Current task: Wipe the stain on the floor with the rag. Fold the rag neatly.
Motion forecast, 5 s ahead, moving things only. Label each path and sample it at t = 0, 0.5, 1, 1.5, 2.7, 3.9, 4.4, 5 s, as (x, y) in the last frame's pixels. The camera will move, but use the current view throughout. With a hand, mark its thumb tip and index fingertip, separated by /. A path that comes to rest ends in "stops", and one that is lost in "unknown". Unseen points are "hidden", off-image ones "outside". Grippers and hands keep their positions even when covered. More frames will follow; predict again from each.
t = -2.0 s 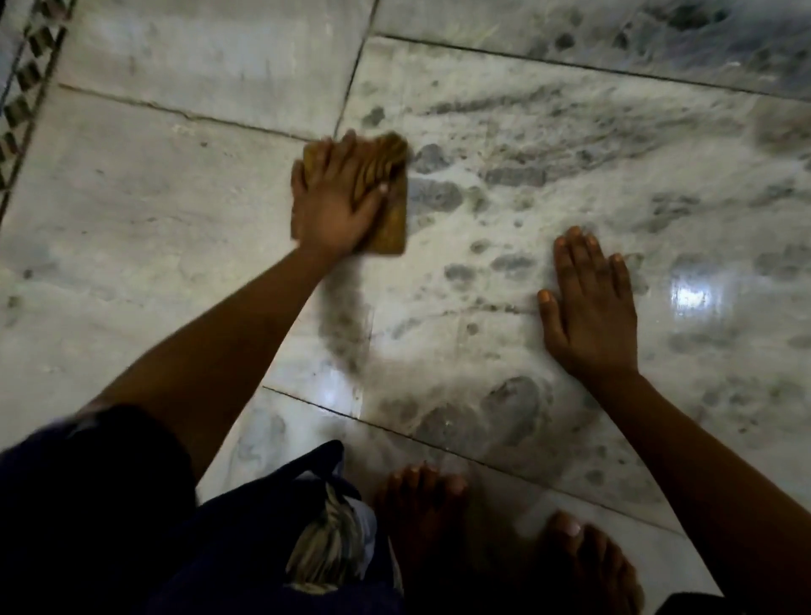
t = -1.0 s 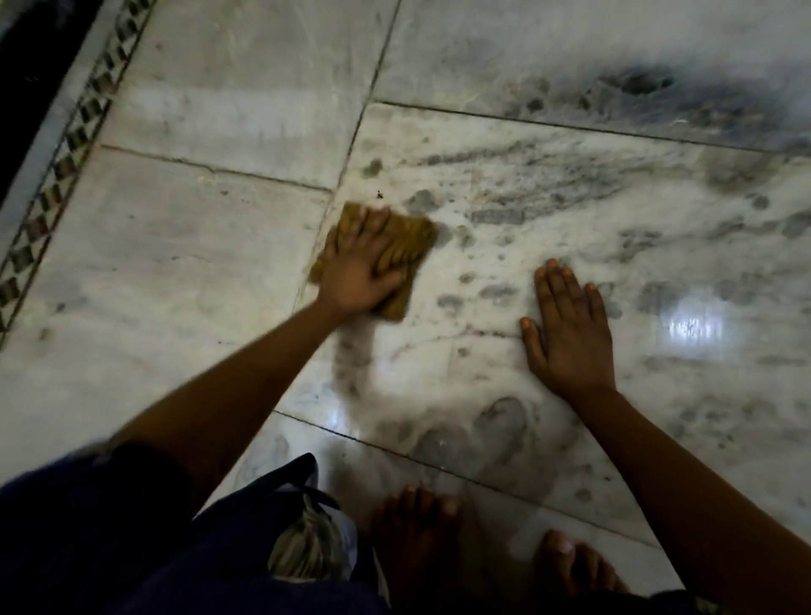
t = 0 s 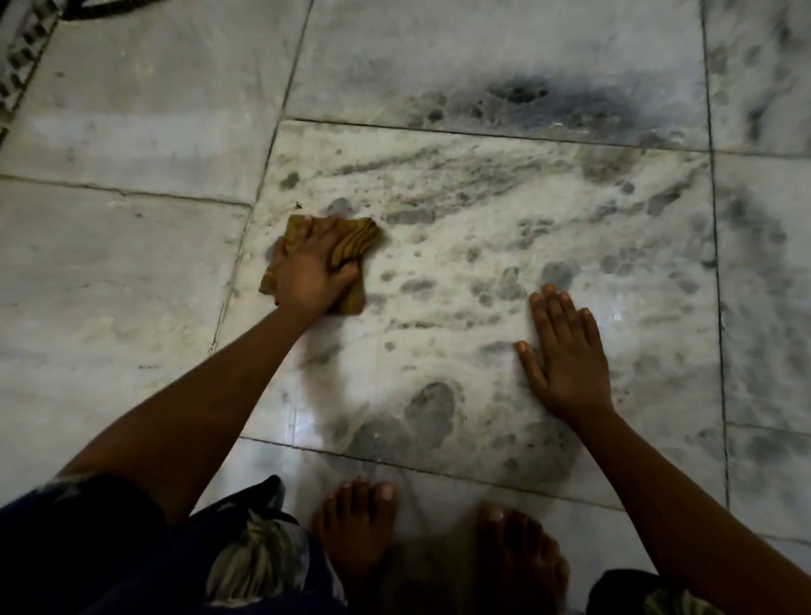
mustard-brown patterned rag: (329, 257) (398, 368) (336, 316) (390, 313) hidden hidden hidden hidden
left hand: (361, 263)/(345, 224) (433, 394)/(437, 340) (361, 330)/(356, 280) (368, 288)/(369, 263) unknown
right hand: (521, 339)/(536, 296) (518, 340)/(537, 299) (518, 339)/(535, 302) (505, 311)/(520, 270) unknown

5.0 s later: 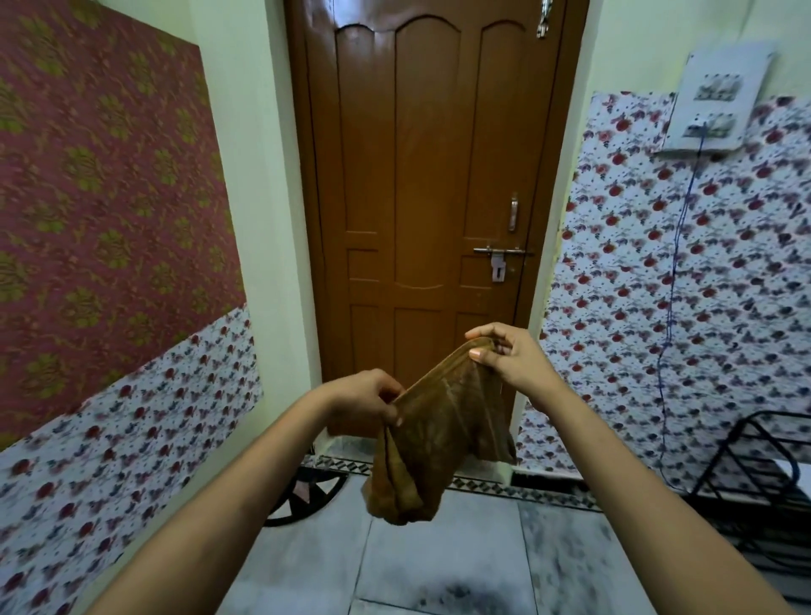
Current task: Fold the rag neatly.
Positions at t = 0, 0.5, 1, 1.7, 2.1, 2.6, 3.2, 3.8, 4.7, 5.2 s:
mustard-brown patterned rag: (437, 429) (470, 404) (479, 408) (456, 428) (507, 413) (439, 447) (485, 535) (459, 482) (444, 482) (450, 485)
left hand: (405, 415)/(410, 415) (398, 367)/(401, 374) (423, 352)/(431, 333) (486, 330)/(487, 324) (466, 319)/(472, 315) (365, 315)/(372, 311) (365, 381)/(356, 381) (427, 423)/(426, 408) (439, 410)/(450, 408) (441, 368)/(449, 365)
right hand: (470, 352)/(464, 337) (529, 310)/(533, 294) (486, 323)/(499, 302) (498, 345)/(491, 327) (501, 337)/(493, 322) (564, 408)/(560, 407) (554, 441)/(559, 445) (492, 437)/(490, 446) (457, 426)/(452, 413) (458, 397)/(457, 395)

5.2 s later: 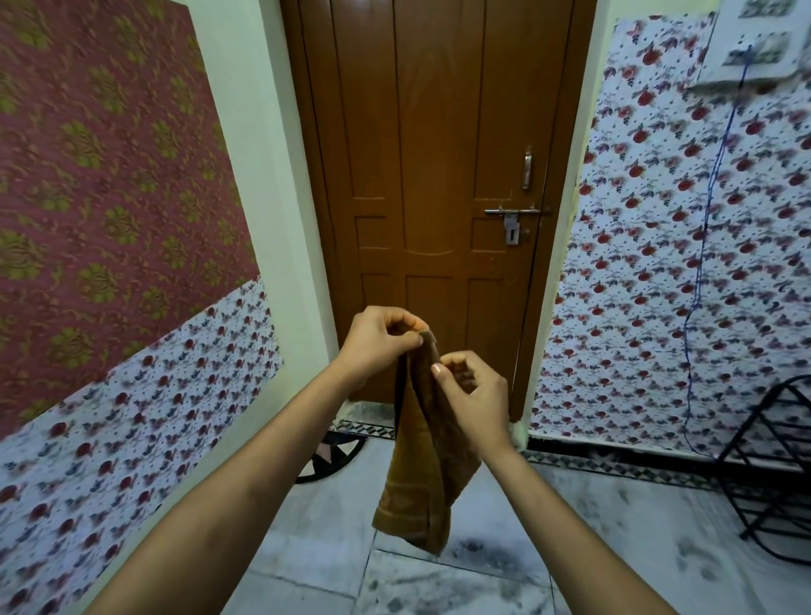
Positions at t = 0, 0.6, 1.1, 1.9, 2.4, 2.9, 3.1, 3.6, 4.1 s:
mustard-brown patterned rag: (426, 450) (414, 399) (405, 396) (404, 442) (404, 452) (398, 422) (400, 422) (430, 428) (411, 339)
left hand: (420, 334)/(428, 331) (370, 314)/(380, 311) (342, 317)/(349, 312) (359, 353)/(358, 349) (413, 367)/(406, 358) (370, 331)/(378, 323) (356, 347)/(367, 328) (426, 349)/(420, 345) (407, 230)/(397, 234)
right hand: (437, 364)/(437, 361) (484, 380)/(490, 376) (500, 361)/(496, 359) (443, 366)/(440, 364) (427, 347)/(415, 355) (420, 365)/(415, 361) (420, 358)/(412, 355) (434, 349)/(426, 349) (431, 410)/(435, 400)

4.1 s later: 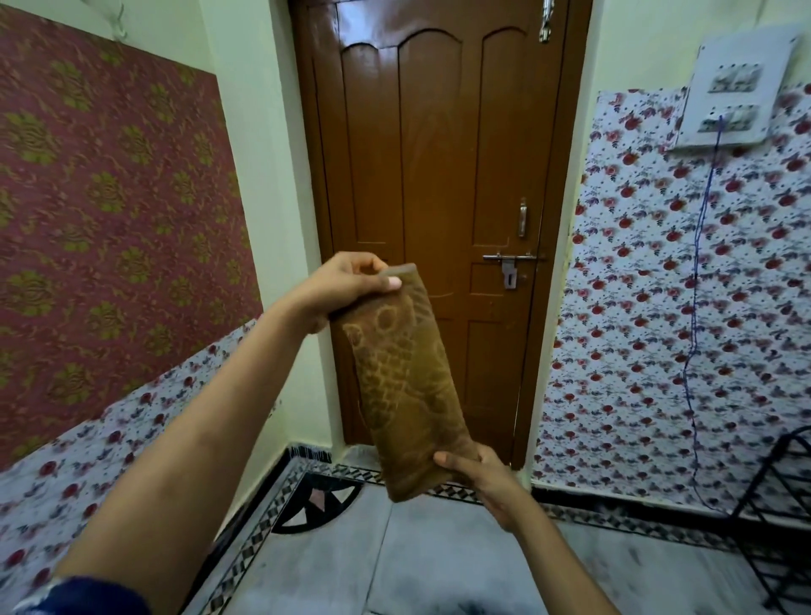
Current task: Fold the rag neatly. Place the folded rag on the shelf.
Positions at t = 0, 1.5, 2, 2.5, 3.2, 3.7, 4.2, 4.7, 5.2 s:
mustard-brown patterned rag: (405, 383) (383, 437) (379, 506) (427, 525) (710, 517) outside outside outside outside
left hand: (403, 280)/(394, 283) (362, 415)/(365, 415) (348, 481)/(356, 479) (393, 495)/(400, 488) (667, 486)/(668, 482) outside outside outside outside
right hand: (425, 455)/(430, 444) (412, 439)/(399, 449) (396, 503)/(402, 501) (449, 520)/(453, 507) (734, 508)/(721, 492) outside outside outside outside

